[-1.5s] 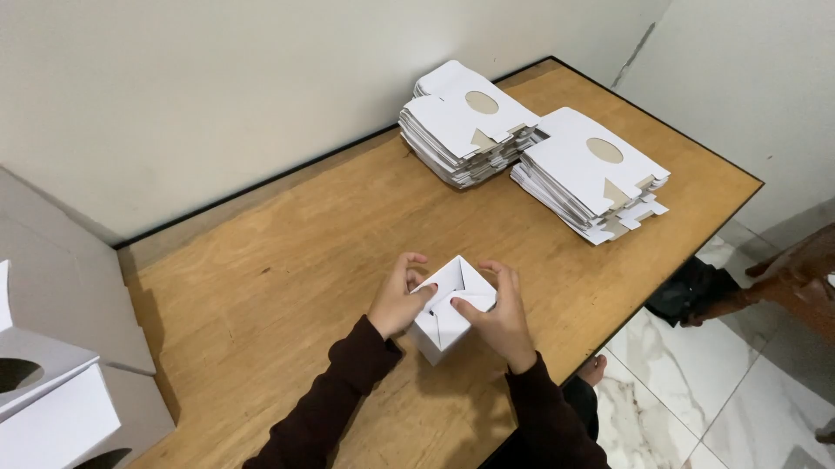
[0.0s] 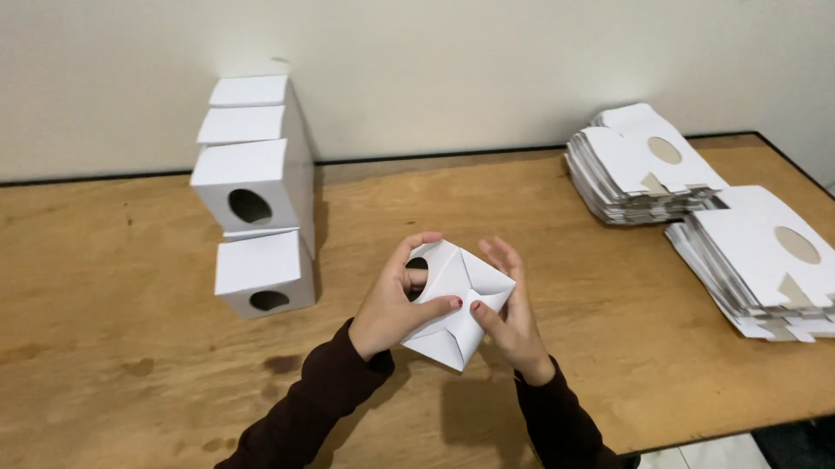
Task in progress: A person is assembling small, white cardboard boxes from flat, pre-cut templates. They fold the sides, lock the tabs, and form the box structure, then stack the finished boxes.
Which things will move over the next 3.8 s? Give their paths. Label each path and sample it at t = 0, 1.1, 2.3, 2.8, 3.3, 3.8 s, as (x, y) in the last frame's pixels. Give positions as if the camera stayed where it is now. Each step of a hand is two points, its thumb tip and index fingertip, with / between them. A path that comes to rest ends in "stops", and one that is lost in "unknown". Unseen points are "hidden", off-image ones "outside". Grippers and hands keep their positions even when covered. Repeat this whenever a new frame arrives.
white cardboard box with oval window: (453, 302) (232, 235) hidden (244, 227) stops
white cardboard box with oval window: (772, 250) hidden (782, 234) (754, 267) (638, 237) (571, 263)
left hand: (459, 306)/(440, 239) (225, 288)/(213, 276) (714, 278)/(688, 271) (689, 296)/(689, 268) (571, 312)/(590, 217) (548, 249)/(530, 257)
right hand: (473, 303)/(496, 242) (263, 275)/(278, 235) (718, 293)/(752, 273) (714, 310)/(768, 294) (553, 314)/(590, 288) (615, 274)/(606, 268)

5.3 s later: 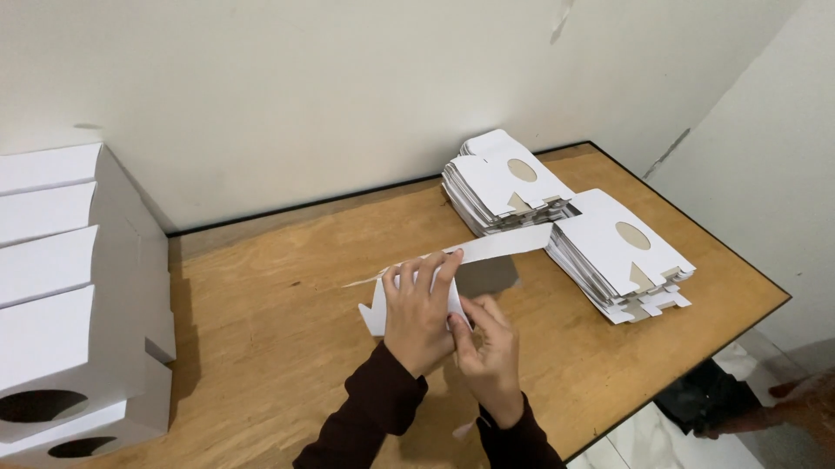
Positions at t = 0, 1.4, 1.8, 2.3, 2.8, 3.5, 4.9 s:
white cardboard box with oval window: (437, 289) (488, 291) (469, 283) (457, 310) (456, 310) (492, 384) (465, 389)
left hand: (447, 312)/(458, 254) (480, 359)/(465, 245) (460, 345)/(446, 233) (457, 357)/(489, 273) (457, 355)/(490, 270) (471, 365)/(477, 342) (477, 349)/(490, 343)
right hand: (453, 314)/(446, 298) (544, 299)/(521, 281) (509, 289)/(488, 274) (493, 290)/(493, 303) (485, 318)/(478, 301) (505, 364)/(487, 350) (501, 303)/(465, 315)

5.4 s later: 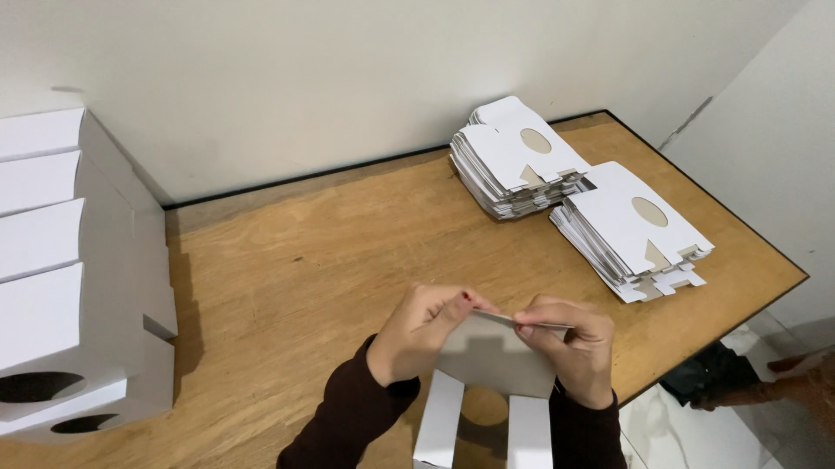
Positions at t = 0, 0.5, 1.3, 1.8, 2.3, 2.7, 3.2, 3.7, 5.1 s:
white cardboard box with oval window: (488, 397) (480, 394) (497, 288) (484, 289) (473, 274) (462, 284) (463, 290) (463, 297) (479, 307)
left hand: (471, 296)/(499, 325) (487, 318)/(490, 317) (517, 359)/(476, 238) (510, 356)/(469, 233) (512, 351)/(452, 226) (483, 350)/(453, 226) (483, 357)/(464, 236) (483, 358)/(524, 275) (465, 293)/(443, 285)
right hand: (516, 327)/(516, 319) (514, 318)/(505, 299) (549, 331)/(546, 303) (544, 324)/(541, 300) (492, 338)/(508, 285) (511, 344)/(501, 292) (484, 366)/(499, 291) (507, 312)/(542, 250) (518, 316)/(511, 304)

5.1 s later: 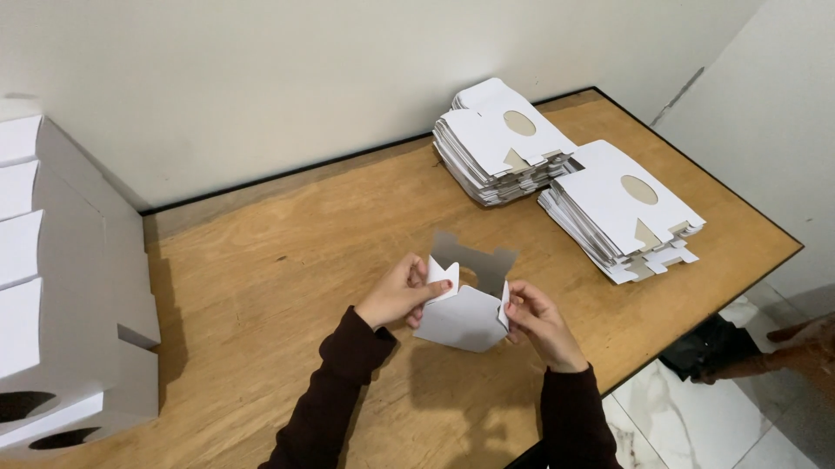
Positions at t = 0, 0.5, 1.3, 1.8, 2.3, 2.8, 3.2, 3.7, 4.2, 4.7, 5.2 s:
white cardboard box with oval window: (465, 300) (463, 303) (457, 303) (455, 301) (449, 301) (448, 292) (445, 289) (440, 280) (418, 326) (448, 274) (447, 273)
left hand: (449, 286)/(427, 279) (442, 301)/(457, 303) (426, 293)/(414, 309) (418, 268)/(410, 291) (411, 285)/(402, 303) (414, 301)/(398, 312) (430, 292)/(429, 263) (430, 305)/(432, 304) (408, 283)/(408, 298) (438, 283)/(430, 235) (429, 300)/(439, 275)
right hand: (505, 307)/(498, 294) (489, 297)/(501, 275) (498, 290)/(502, 309) (487, 278)/(487, 288) (486, 294)/(495, 316) (485, 300)/(498, 318) (475, 293)/(492, 279) (460, 307)/(465, 309) (476, 305)/(485, 246) (477, 285)/(496, 245) (474, 289)/(471, 270)

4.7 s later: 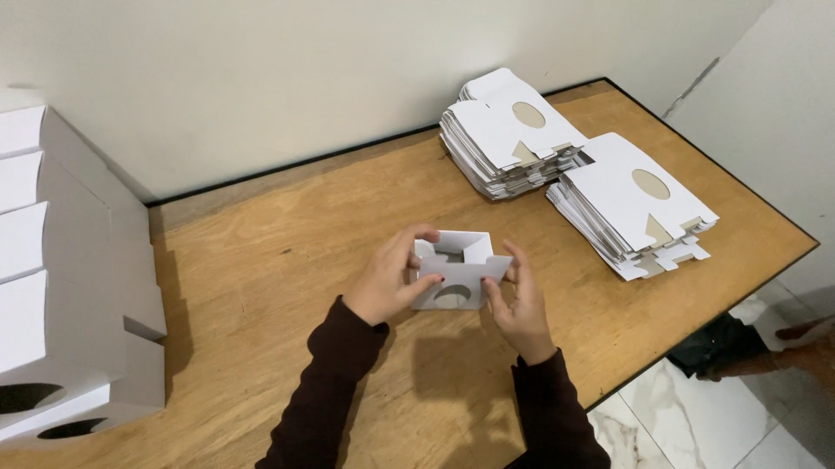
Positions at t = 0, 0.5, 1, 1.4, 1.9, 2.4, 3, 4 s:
white cardboard box with oval window: (455, 271) (454, 270) (450, 272) (461, 293) (476, 279) (492, 275) (259, 367) (75, 426)
left hand: (445, 279)/(437, 230) (435, 296)/(446, 271) (434, 252)/(417, 242) (448, 283)/(448, 284) (452, 278)/(452, 288) (470, 289)/(473, 274) (181, 459)/(138, 462) outside
right hand: (485, 281)/(505, 241) (482, 286)/(478, 267) (446, 315)/(460, 278) (462, 292)/(490, 261) (488, 289)/(527, 254) (513, 303)/(556, 259) (299, 438)/(315, 340) outside/(202, 410)

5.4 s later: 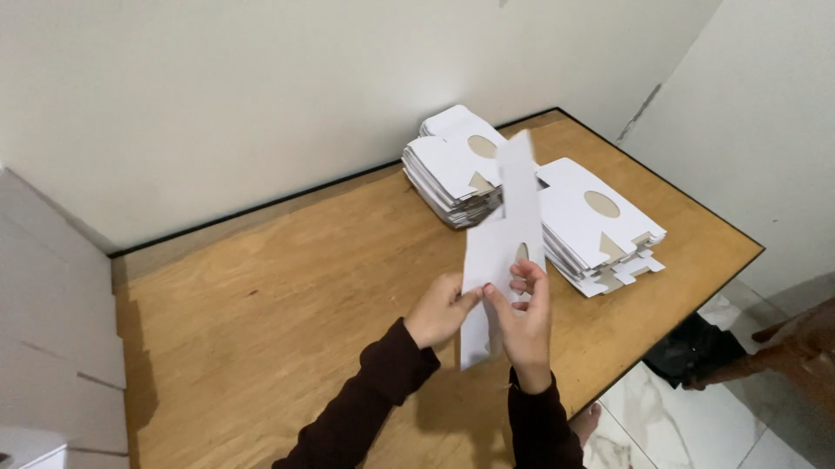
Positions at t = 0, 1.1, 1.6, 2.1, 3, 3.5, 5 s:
white cardboard box with oval window: (504, 261) (450, 337) (442, 319) (460, 329) (449, 334) (424, 321) (425, 382)
left hand: (486, 287)/(487, 301) (368, 403)/(388, 267) (393, 308)/(406, 312) (432, 379)/(427, 288) (402, 340)/(400, 302) (380, 287)/(368, 307) (344, 349)/(427, 310)
right hand: (491, 288)/(519, 263) (443, 403)/(420, 307) (494, 296)/(488, 291) (519, 310)/(471, 306) (473, 321)/(507, 306) (449, 297)/(466, 332) (454, 354)/(441, 324)

